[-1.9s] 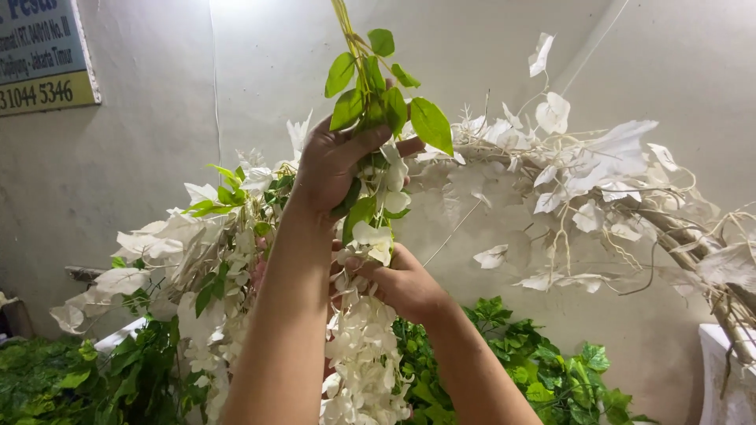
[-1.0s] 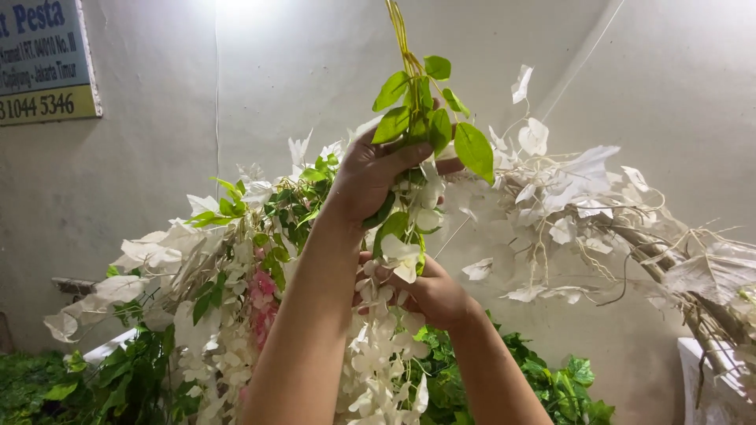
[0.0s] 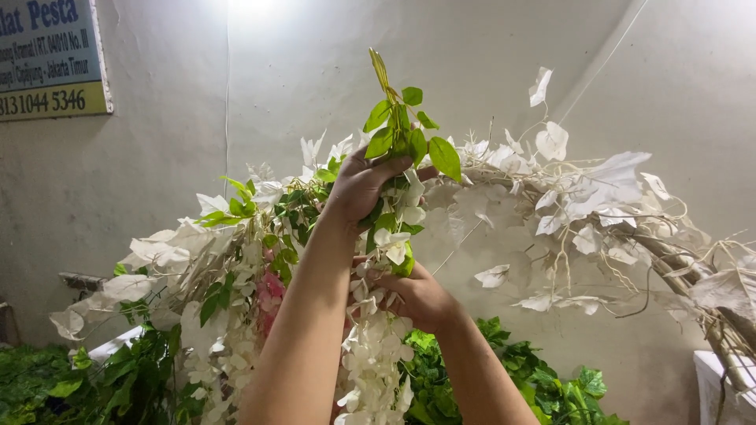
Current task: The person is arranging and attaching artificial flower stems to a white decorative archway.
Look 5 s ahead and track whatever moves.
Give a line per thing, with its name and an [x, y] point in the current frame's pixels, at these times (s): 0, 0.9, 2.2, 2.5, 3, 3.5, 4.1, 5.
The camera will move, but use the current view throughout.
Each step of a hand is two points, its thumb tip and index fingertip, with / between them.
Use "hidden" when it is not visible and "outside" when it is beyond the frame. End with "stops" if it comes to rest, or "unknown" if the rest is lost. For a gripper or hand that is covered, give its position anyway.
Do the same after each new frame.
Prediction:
white wisteria stem with green leaves: [392, 240] [409, 258] [409, 278] [405, 279] [408, 290] [422, 303] [428, 317] [434, 325]
left hand: [406, 162]/[401, 144] [419, 190]/[414, 173] [417, 217]/[421, 200] [417, 219]/[423, 210] [417, 240]/[423, 227] [423, 252]/[429, 242] [445, 347]/[418, 336] outside
right hand: [379, 276]/[374, 268] [407, 293]/[400, 280] [404, 312]/[397, 304] [404, 313]/[396, 305] [399, 331]/[394, 321] [426, 334]/[418, 333] [437, 379]/[441, 371] outside

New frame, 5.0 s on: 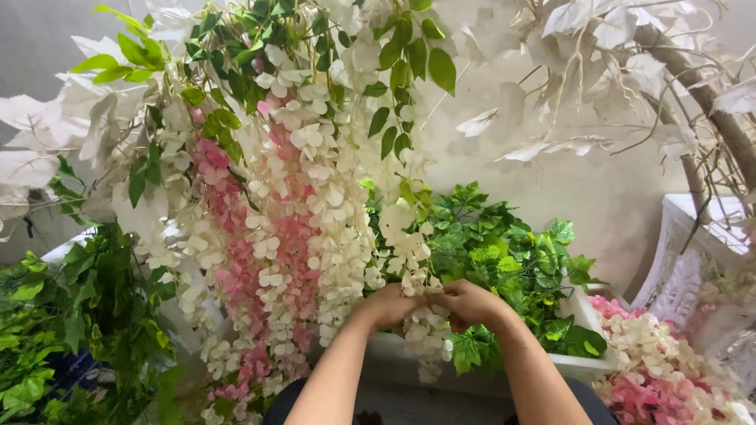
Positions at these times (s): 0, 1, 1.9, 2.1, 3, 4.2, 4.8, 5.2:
white wisteria stem with green leaves: [409, 189] [403, 188] [401, 185] [397, 190] [404, 184] [410, 220] stops
left hand: [435, 302]/[415, 294] [385, 277]/[376, 258] [400, 263]/[404, 260] [397, 268]/[405, 269] [406, 263]/[400, 251] [454, 276]/[452, 272] [653, 302]/[651, 296] [745, 382]/[743, 378]
right hand: [435, 297]/[435, 300] [418, 293]/[434, 262] [414, 287]/[421, 267] [415, 289]/[416, 288] [405, 287]/[413, 282] [467, 279]/[465, 270] [662, 308]/[652, 294] [752, 383]/[740, 370]

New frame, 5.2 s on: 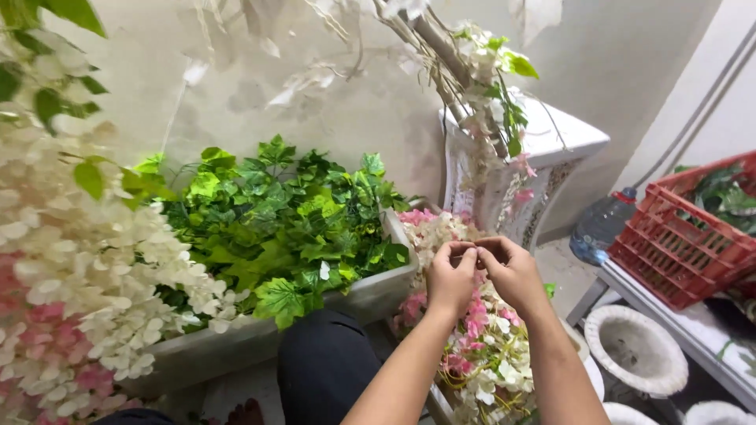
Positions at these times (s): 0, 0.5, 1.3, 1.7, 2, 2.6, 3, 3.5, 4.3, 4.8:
pink wisteria flower strand: [475, 314] [468, 296] [463, 297] [464, 297] [469, 298] [484, 297] [471, 284] [403, 231] [222, 295] [227, 308]
left hand: [476, 254]/[476, 251] [469, 299]/[468, 297] [463, 307]/[463, 310] [463, 298]/[462, 300] [472, 306]/[472, 303] [475, 300]/[475, 294] [458, 254]/[462, 258] [392, 189]/[396, 195] [203, 258]/[217, 254] [236, 334]/[247, 318]
right hand: [481, 253]/[475, 246] [483, 304]/[483, 299] [471, 317]/[471, 306] [466, 320]/[468, 308] [484, 303]/[478, 307] [492, 300]/[490, 312] [469, 299]/[469, 312] [408, 238]/[405, 262] [237, 330]/[240, 320] [249, 278]/[242, 280]

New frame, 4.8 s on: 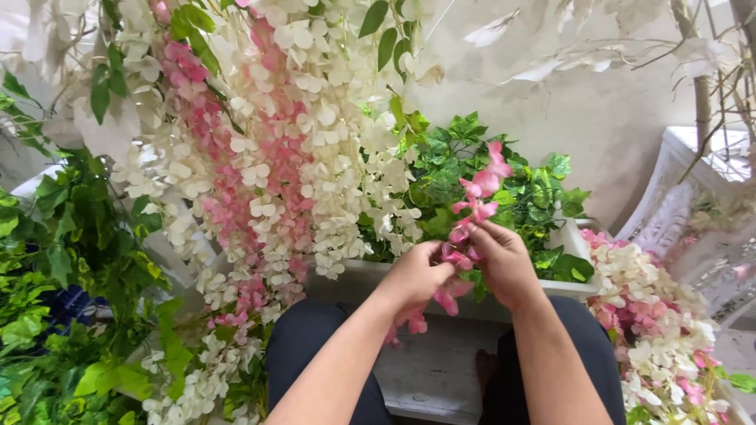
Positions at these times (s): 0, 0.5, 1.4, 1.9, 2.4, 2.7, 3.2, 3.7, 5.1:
pink wisteria flower strand: [458, 246] [448, 266] [437, 282] [444, 285] [446, 291] [445, 288] [397, 250] [359, 204] [323, 112]
left hand: [453, 270]/[461, 261] [444, 241]/[446, 244] [453, 255]/[456, 247] [452, 259]/[455, 239] [452, 256]/[455, 247] [453, 233]/[456, 227] [392, 174]/[400, 173] [340, 96]/[344, 99] outside
right hand: [470, 228]/[463, 227] [449, 266]/[440, 264] [520, 223]/[513, 219] [484, 225]/[476, 224] [462, 239]/[456, 236] [453, 214]/[446, 211] [408, 164]/[405, 161] [361, 102]/[356, 95] outside

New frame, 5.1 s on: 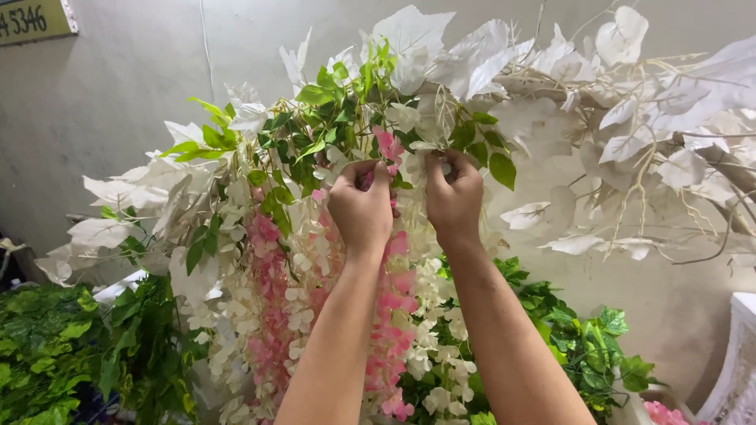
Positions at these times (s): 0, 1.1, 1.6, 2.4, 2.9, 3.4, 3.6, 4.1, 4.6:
pink wisteria flower strand: [393, 280] [403, 265] [399, 255] [398, 250] [402, 247] [402, 243] stops
left hand: [376, 166]/[379, 166] [394, 145]/[392, 146] [392, 141]/[390, 142] [388, 133]/[390, 140] [388, 130]/[391, 124] [380, 125]/[380, 123] [390, 129]/[387, 122] [393, 141]/[391, 124] [389, 141]/[390, 112]
right hand: [435, 157]/[433, 156] [409, 158]/[402, 156] [413, 156]/[415, 155] [408, 132]/[399, 143] [413, 124]/[398, 128] [406, 132]/[397, 128] [403, 133]/[396, 126] [401, 123]/[392, 120] [402, 119]/[390, 125]

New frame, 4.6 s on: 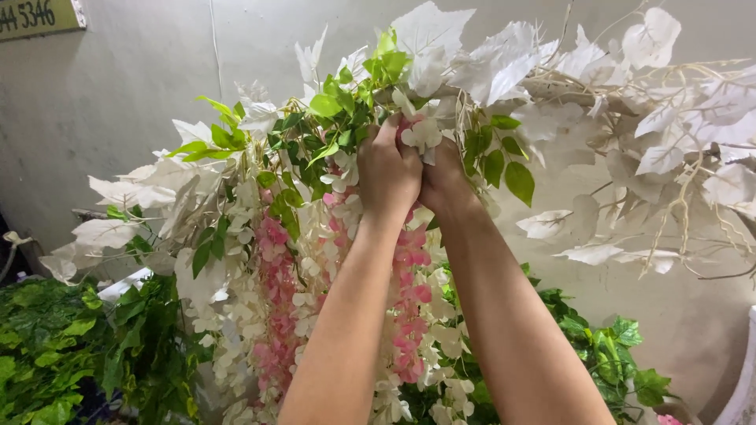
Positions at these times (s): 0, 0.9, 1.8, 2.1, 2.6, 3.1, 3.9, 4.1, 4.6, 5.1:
pink wisteria flower strand: [410, 248] [407, 250] [401, 277] [405, 286] [405, 262] [403, 243] [405, 243] [404, 250] [410, 247] [407, 238]
left hand: [403, 146]/[405, 115] [410, 128]/[404, 112] [387, 175]/[386, 167] [389, 201]/[387, 197] [412, 132]/[407, 128] [420, 124]/[419, 118] [421, 133]/[405, 109] [414, 139]/[404, 138] [416, 139]/[410, 129] [409, 131]/[406, 123]
right hand: [417, 123]/[405, 129] [427, 135]/[410, 137] [448, 151]/[436, 167] [421, 153]/[423, 149] [435, 143]/[435, 126] [442, 144]/[437, 132] [426, 134]/[423, 139] [424, 144]/[417, 150] [417, 153]/[404, 172] [407, 172]/[395, 180]

